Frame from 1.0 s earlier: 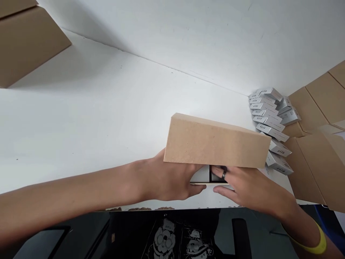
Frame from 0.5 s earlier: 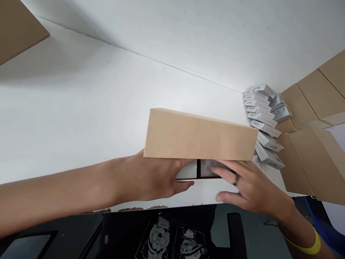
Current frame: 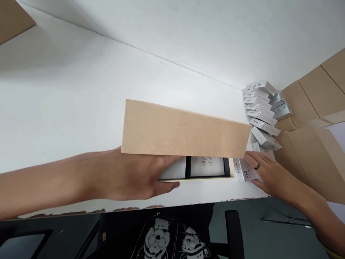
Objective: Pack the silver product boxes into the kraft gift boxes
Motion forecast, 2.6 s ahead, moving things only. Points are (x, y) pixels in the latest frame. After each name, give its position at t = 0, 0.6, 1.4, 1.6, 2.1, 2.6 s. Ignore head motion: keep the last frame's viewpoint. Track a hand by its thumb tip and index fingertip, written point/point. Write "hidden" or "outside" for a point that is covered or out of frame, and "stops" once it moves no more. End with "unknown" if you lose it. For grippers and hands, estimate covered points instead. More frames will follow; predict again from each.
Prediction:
kraft gift box with hinged lid: (184, 140) (184, 140) (190, 144) (191, 142) (183, 122) (183, 120)
silver product box: (250, 168) (246, 169) (252, 167) (253, 185) (217, 155) (191, 163)
left hand: (174, 178)/(189, 150) (175, 175)/(186, 150) (175, 181)/(189, 153) (176, 180)/(190, 153) (180, 176)/(191, 136) (180, 178)/(189, 139)
right hand: (253, 175)/(239, 155) (253, 173)/(234, 157) (258, 177)/(243, 150) (258, 197)/(244, 156) (210, 167)/(222, 143) (189, 182)/(182, 146)

